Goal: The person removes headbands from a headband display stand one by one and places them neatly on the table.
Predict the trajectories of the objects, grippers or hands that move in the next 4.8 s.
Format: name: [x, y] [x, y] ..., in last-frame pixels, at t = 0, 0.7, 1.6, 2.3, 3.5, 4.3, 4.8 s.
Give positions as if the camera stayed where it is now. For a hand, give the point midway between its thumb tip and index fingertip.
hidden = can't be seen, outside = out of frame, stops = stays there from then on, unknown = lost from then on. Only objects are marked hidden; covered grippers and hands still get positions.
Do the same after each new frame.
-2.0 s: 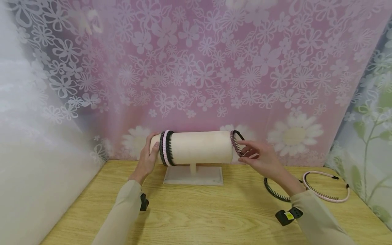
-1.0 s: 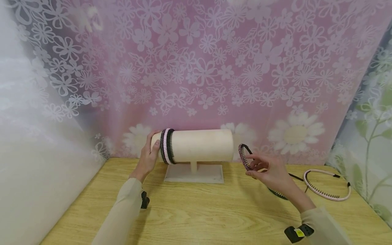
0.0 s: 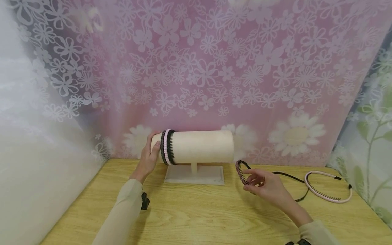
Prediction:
dark brown toothed headband: [243, 173] [241, 179] [242, 182] [244, 181] [255, 176] stops
right hand: [246, 179] [239, 187] [237, 192] [242, 192] [242, 163] [225, 148] [201, 143]

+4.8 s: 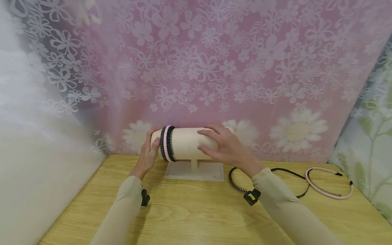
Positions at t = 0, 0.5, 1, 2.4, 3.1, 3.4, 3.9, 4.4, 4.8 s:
black toothed headband: [170, 144] [170, 144] [170, 144] [171, 144] [176, 144] stops
right hand: [202, 140] [189, 135] [182, 136] [174, 137] [178, 136] [178, 137] [179, 137] stops

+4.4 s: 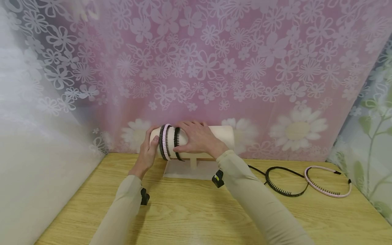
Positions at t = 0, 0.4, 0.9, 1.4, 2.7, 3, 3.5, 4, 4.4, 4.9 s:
black toothed headband: [177, 143] [178, 143] [181, 143] [186, 143] [199, 143] [202, 143] [206, 143] [211, 143] [215, 143] [219, 143]
right hand: [178, 137] [180, 139] [183, 139] [188, 137] [201, 136] [203, 136] [207, 135] [212, 135] [216, 135] [220, 136]

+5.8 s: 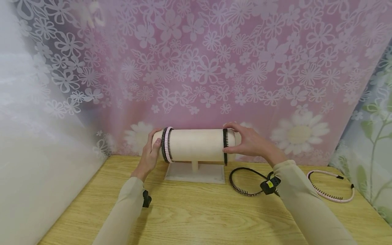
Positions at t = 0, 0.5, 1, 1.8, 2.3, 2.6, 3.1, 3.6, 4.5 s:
black toothed headband: [225, 146] [227, 146] [230, 146] [233, 144] [234, 144] [233, 143] [234, 140] [236, 138] [258, 150]
right hand: [227, 139] [228, 139] [230, 139] [234, 139] [235, 141] [237, 144] [240, 148] [244, 148] [265, 164]

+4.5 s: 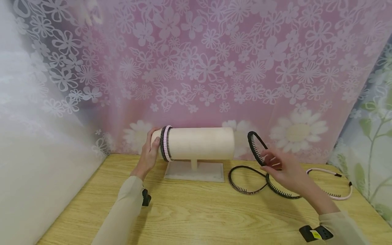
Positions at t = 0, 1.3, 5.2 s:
black toothed headband: [257, 148] [292, 175] [354, 220]
right hand: [264, 163] [304, 192] [350, 207]

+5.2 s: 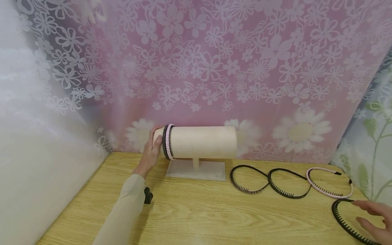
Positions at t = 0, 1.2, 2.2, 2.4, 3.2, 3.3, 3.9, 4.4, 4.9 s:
right hand: [353, 208] [295, 165] [257, 150] [252, 149] [230, 146] [228, 145] [214, 142] [201, 140] [188, 139]

